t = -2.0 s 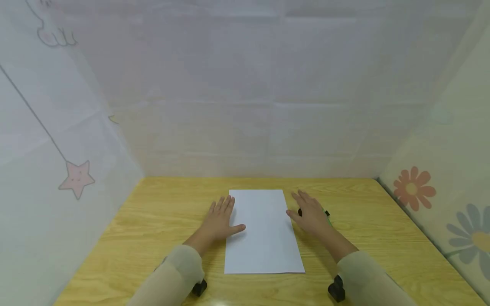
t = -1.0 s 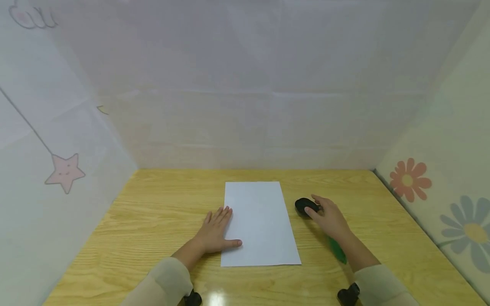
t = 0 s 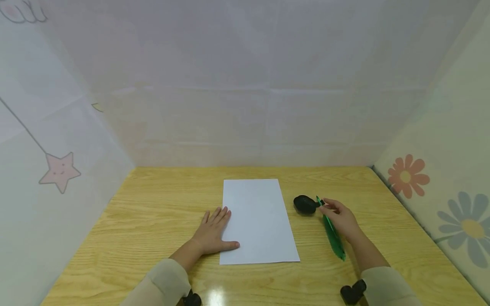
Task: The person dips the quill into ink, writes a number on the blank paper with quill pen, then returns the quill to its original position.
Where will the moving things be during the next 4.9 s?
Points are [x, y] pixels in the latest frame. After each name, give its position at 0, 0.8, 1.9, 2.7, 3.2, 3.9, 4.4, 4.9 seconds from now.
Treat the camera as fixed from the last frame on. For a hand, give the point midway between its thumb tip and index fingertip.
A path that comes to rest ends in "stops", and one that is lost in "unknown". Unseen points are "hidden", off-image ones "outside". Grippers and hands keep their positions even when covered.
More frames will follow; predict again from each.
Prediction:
green feather quill pen: [330, 229] [329, 228] [330, 227] [325, 225] [313, 208] [329, 190] [338, 179] [341, 178]
right hand: [328, 204] [330, 210] [330, 207] [327, 199] [326, 193] stops

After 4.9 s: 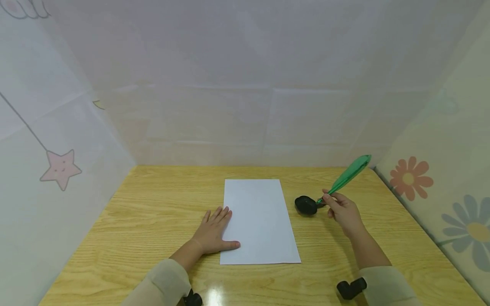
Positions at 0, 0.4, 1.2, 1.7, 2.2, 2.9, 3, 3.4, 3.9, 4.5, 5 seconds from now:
green feather quill pen: [343, 179] [341, 179] [344, 190] [343, 190] [338, 189] [333, 190] [333, 190] [335, 190] [325, 186] [309, 183] [301, 182]
right hand: [329, 193] [330, 192] [327, 198] [325, 198] [321, 198] [318, 200] [318, 200] [319, 198] [308, 194] [294, 190] [286, 190]

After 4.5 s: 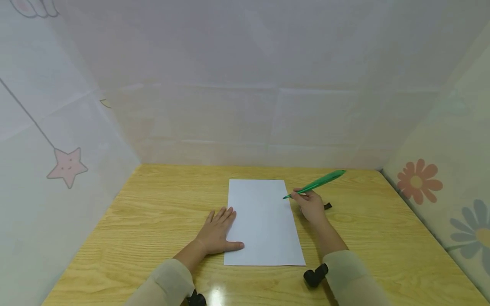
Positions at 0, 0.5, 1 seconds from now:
green feather quill pen: [314, 184] [306, 183] [299, 183]
right hand: [298, 192] [290, 191] [285, 191]

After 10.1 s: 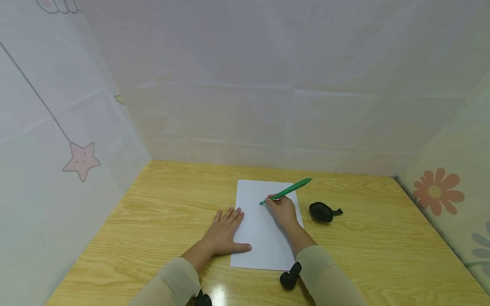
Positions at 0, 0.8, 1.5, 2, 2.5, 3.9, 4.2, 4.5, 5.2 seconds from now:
green feather quill pen: [286, 191] [284, 193] [284, 195] [283, 197] [283, 198] [282, 202] [283, 204] stops
right hand: [272, 200] [271, 202] [269, 205] [269, 207] [269, 209] [269, 214] [269, 216] [269, 218] [270, 220]

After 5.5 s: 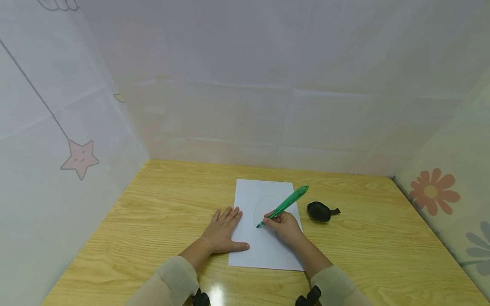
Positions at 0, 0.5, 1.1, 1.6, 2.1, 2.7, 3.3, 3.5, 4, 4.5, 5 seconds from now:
green feather quill pen: [283, 207] [284, 208] [285, 210] [286, 212] [288, 213] [290, 214] [293, 214] [294, 214] [296, 214] [299, 213] [301, 213]
right hand: [269, 221] [270, 223] [271, 225] [273, 227] [275, 228] [277, 230] [281, 230] [281, 231] [284, 231] [286, 230] [289, 230]

